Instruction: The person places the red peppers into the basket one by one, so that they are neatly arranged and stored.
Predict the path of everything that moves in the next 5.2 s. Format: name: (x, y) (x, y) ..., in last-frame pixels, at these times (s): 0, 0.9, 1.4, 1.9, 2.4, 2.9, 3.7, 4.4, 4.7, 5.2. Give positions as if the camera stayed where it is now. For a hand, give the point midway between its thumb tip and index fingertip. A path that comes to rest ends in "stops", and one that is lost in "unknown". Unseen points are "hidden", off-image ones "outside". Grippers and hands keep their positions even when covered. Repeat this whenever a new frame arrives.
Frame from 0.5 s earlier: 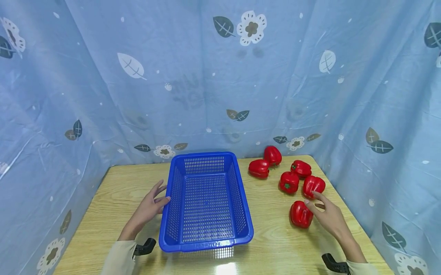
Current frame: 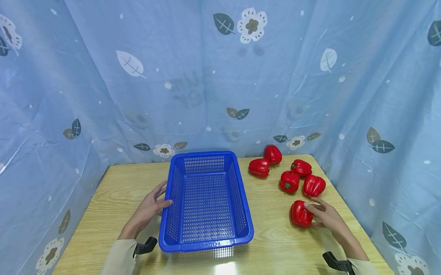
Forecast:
red bell pepper: (301, 214) (298, 213) (292, 202) (285, 192) (275, 183) (262, 174) (231, 166) (204, 162) (196, 164) (194, 170)
right hand: (311, 202) (304, 206) (298, 195) (291, 186) (281, 176) (267, 169) (235, 160) (205, 156) (197, 158) (194, 165)

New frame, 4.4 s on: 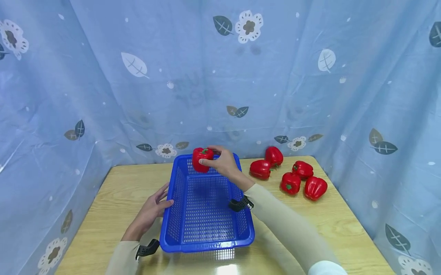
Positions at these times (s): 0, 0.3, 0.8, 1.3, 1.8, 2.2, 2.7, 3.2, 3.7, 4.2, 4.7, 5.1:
red bell pepper: (203, 160) (195, 162) (194, 169) (192, 172) stops
right hand: (205, 155) (197, 157) (194, 164) (193, 169) (193, 172) (194, 173) (196, 163) (193, 159) (199, 162) (215, 164) (238, 165) (255, 170)

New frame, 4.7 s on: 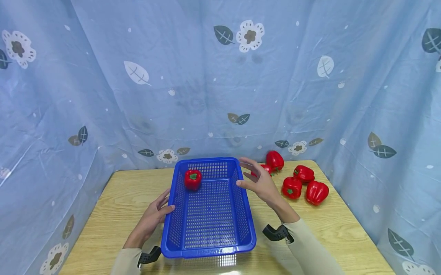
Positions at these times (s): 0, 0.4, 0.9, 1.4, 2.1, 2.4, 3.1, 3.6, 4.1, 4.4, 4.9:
right hand: (240, 170) (257, 175) (279, 175) (303, 176) (328, 182) (330, 185) (329, 188) (324, 189) (322, 190) (324, 190) (324, 183)

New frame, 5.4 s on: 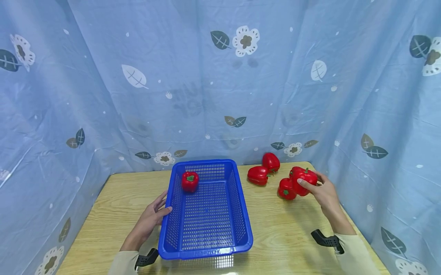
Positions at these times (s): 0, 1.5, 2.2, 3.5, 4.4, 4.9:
red bell pepper: (305, 182) (260, 174) (241, 172) (212, 173) (212, 179) (212, 181)
right hand: (309, 176) (263, 169) (243, 169) (213, 170) (214, 177) (215, 176)

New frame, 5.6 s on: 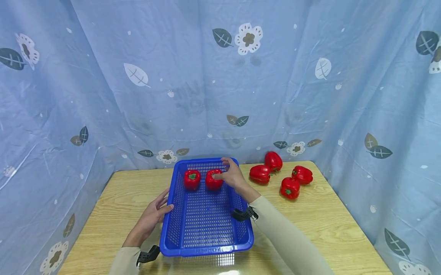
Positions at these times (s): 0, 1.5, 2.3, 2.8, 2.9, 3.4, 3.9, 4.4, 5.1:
right hand: (218, 168) (261, 172) (290, 176) (297, 181) (297, 182) (295, 184) (293, 183) (291, 185) (288, 184)

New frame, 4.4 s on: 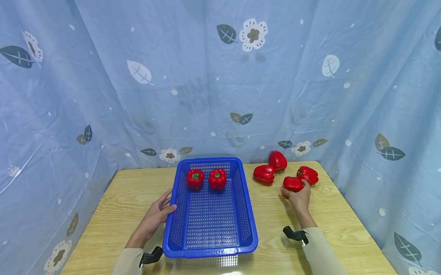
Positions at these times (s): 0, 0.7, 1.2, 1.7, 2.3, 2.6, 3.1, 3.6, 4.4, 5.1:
red bell pepper: (293, 185) (290, 185) (288, 182) (285, 177) (270, 172) (259, 171) (244, 173) (225, 178) (202, 187) (195, 192)
right hand: (296, 185) (293, 185) (293, 179) (289, 174) (272, 168) (262, 168) (245, 170) (224, 174) (200, 184) (192, 190)

